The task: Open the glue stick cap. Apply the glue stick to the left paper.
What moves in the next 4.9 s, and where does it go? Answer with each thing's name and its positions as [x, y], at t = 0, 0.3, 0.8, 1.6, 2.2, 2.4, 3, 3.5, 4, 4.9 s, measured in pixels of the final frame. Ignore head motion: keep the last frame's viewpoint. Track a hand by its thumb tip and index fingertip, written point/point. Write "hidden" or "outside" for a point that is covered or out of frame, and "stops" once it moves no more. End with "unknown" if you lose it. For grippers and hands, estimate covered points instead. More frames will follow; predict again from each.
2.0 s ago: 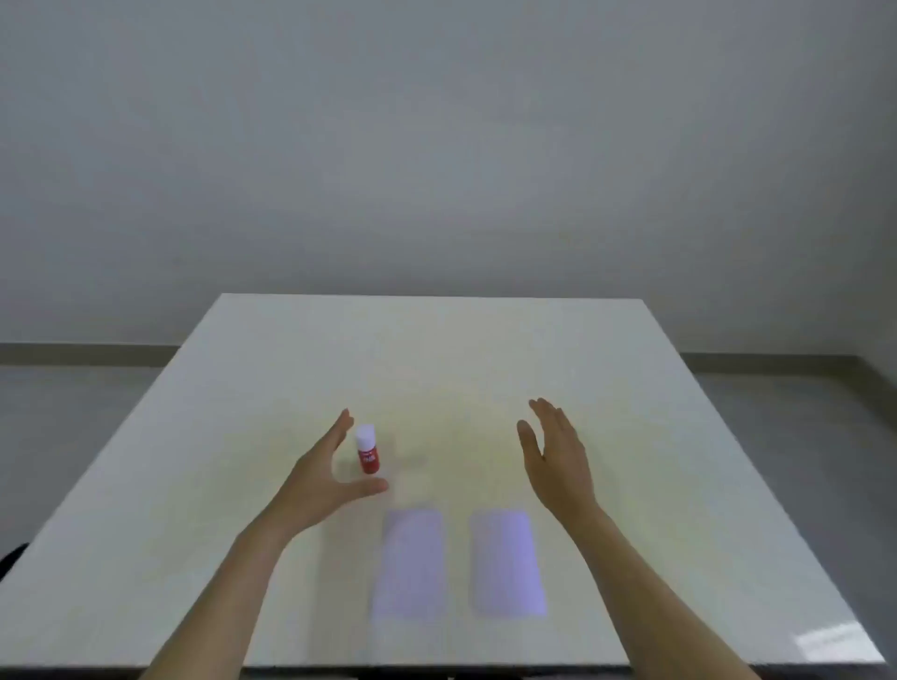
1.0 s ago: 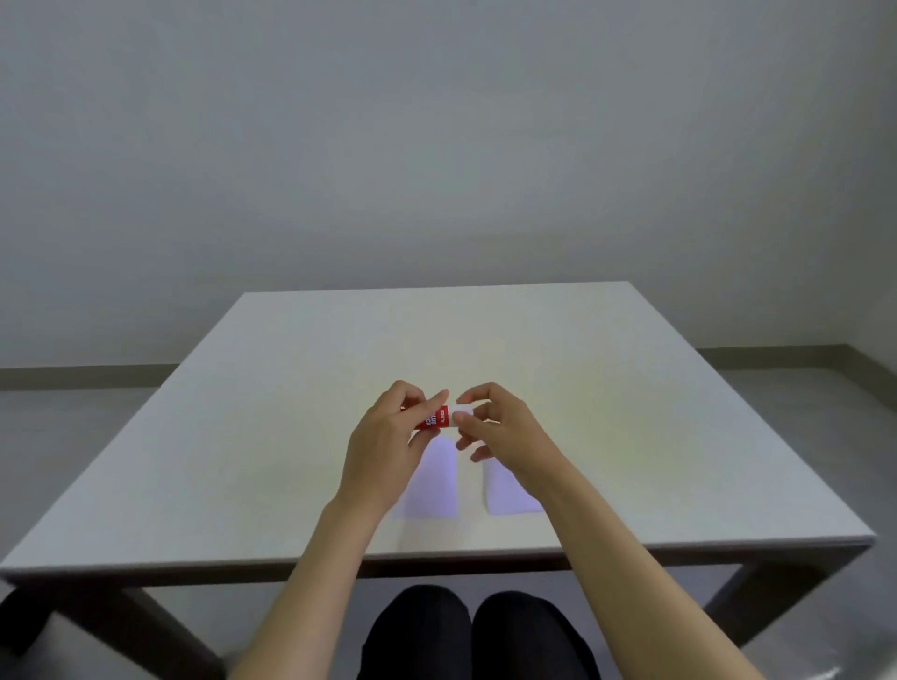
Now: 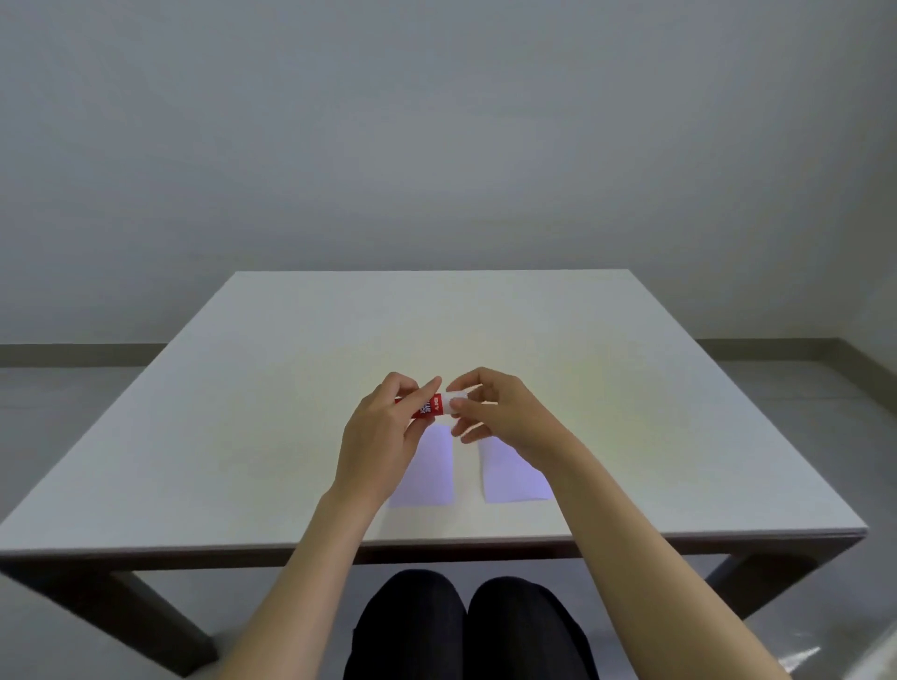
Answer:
red glue stick: [429, 407] [396, 402] [396, 401] [439, 402] [431, 407] [433, 406] [424, 400] [462, 410] [417, 460] [452, 443]
white glue stick cap: [455, 402] [554, 364] [559, 393] stops
left hand: [428, 414]/[437, 376] [405, 404]/[404, 380] [401, 395]/[403, 391] [443, 395]/[432, 394] [434, 401]/[423, 395] [437, 401]/[427, 395] [430, 402]/[427, 391] [411, 475]/[407, 411] [412, 493]/[411, 419] [410, 493]/[407, 422]
right hand: [453, 397]/[451, 399] [545, 366]/[554, 356] [560, 402]/[566, 355] [467, 398]/[447, 429] [462, 408]/[450, 434] [466, 397]/[455, 444] [444, 396]/[425, 406] [466, 404]/[466, 399] [408, 464]/[402, 460] [439, 446]/[437, 442]

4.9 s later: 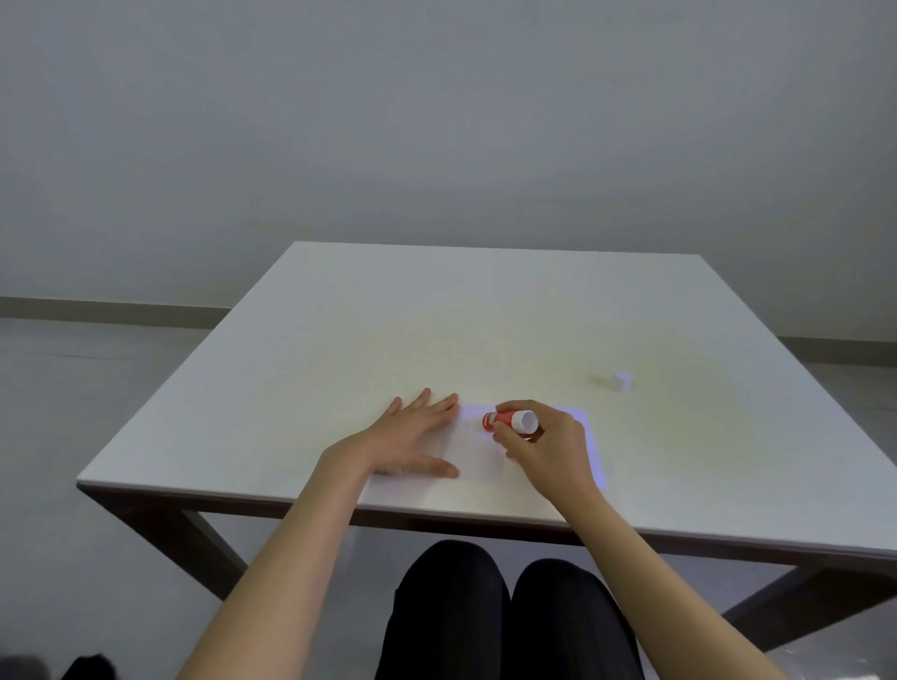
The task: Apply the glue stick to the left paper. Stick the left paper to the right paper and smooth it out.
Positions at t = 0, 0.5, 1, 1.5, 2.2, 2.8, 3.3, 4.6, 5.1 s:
red glue stick: [507, 422] [519, 445] [541, 426] [501, 399] [537, 402] [474, 377] [481, 382] [426, 359] [423, 364]
left hand: [460, 468]/[459, 398] [461, 469]/[459, 397] [460, 467]/[458, 397] [461, 468]/[458, 398] [461, 467]/[456, 396] [477, 364]/[486, 350] [490, 366]/[496, 353] [434, 351]/[428, 352] [442, 360]/[408, 327]
right hand: [493, 423]/[492, 419] [513, 443]/[507, 452] [538, 414]/[535, 428] [495, 391]/[493, 402] [535, 401]/[531, 395] [490, 386]/[468, 382] [476, 419]/[482, 415] [472, 470]/[461, 449] [465, 456]/[462, 443]

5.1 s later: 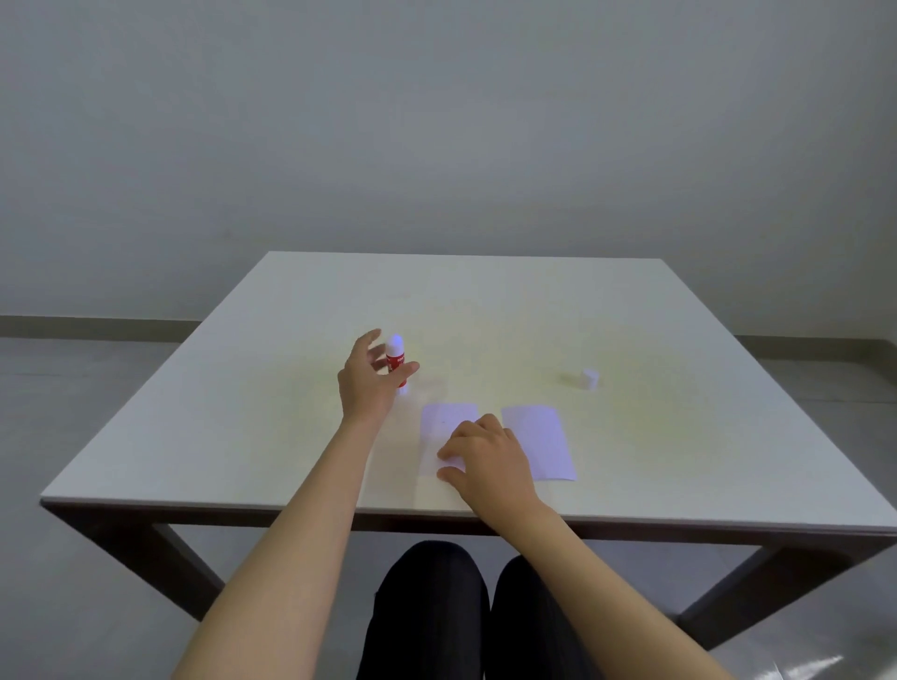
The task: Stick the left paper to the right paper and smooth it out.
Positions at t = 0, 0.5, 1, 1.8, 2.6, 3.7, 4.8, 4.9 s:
white paper slip: [446, 433] [443, 438] [478, 377] [540, 416] [547, 434] [541, 442] [534, 439] [534, 439]
left hand: [416, 363]/[382, 333] [361, 401]/[369, 397] [482, 407]/[490, 424] [509, 432]/[511, 439] [516, 451]/[507, 452] [524, 469]/[518, 409] [529, 479]/[516, 401] [530, 481]/[516, 401]
right hand: [441, 456]/[438, 444] [459, 475]/[458, 480] [520, 395]/[509, 393] [570, 437]/[569, 448] [574, 462]/[577, 473] [572, 458]/[563, 436] [516, 473]/[540, 421] [504, 500]/[521, 438]

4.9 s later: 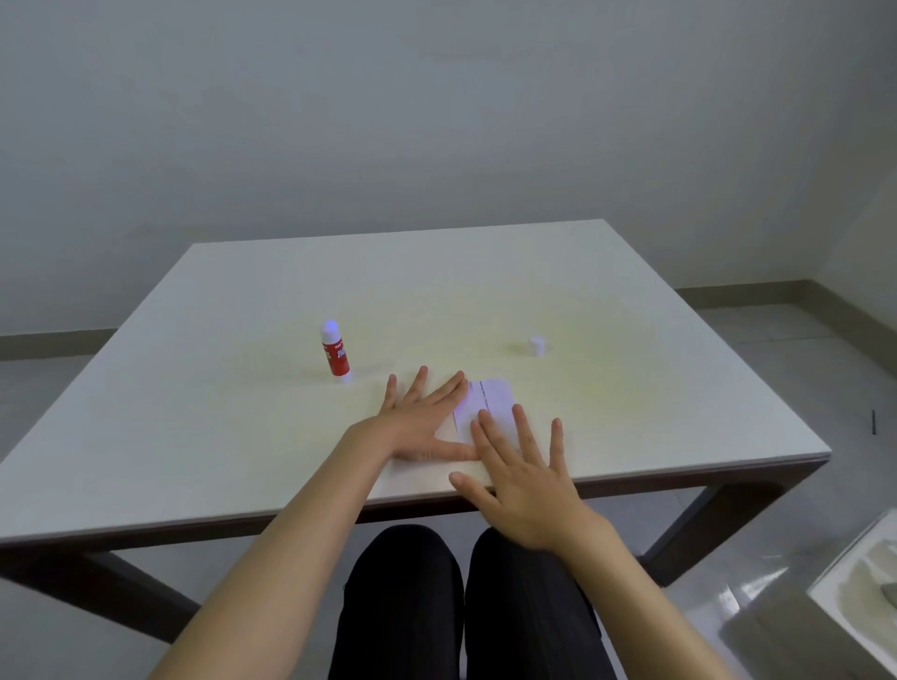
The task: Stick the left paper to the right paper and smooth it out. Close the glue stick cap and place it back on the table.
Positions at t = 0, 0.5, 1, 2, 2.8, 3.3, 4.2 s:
red glue stick: [335, 355] [335, 355] [335, 355] [335, 355] [335, 355] [346, 347] [399, 340]
left hand: [483, 455]/[465, 376] [481, 453]/[465, 376] [465, 445]/[466, 376] [481, 451]/[464, 376] [376, 372]/[378, 355] [343, 333]/[351, 365] [396, 319]/[407, 301]
right hand: [454, 478]/[472, 413] [470, 460]/[486, 398] [444, 433]/[473, 372] [474, 430]/[500, 379] [400, 452]/[431, 379] [408, 444]/[438, 370] [418, 357]/[379, 387]

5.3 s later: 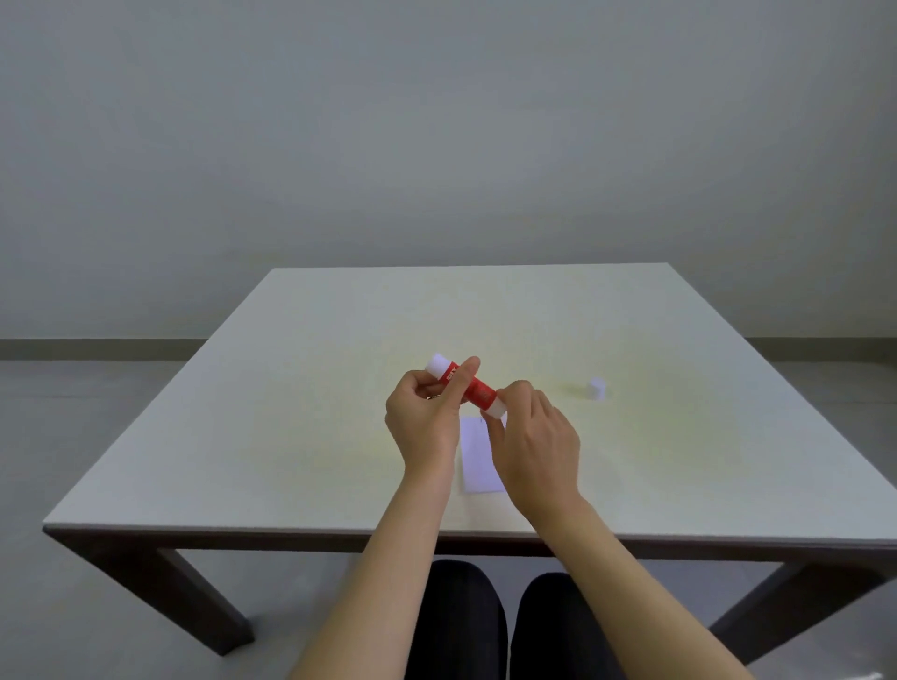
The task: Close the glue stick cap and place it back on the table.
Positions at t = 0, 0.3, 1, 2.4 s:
red glue stick: [467, 387] [423, 385] [456, 399] [412, 378]
white glue stick cap: [597, 387] [574, 385] [505, 378] [410, 352]
left hand: [475, 354]/[455, 378] [444, 377]/[438, 360] [469, 408]/[470, 371] [421, 369]/[401, 365]
right hand: [491, 414]/[508, 411] [578, 381]/[590, 342] [504, 382]/[494, 364] [495, 459]/[490, 426]

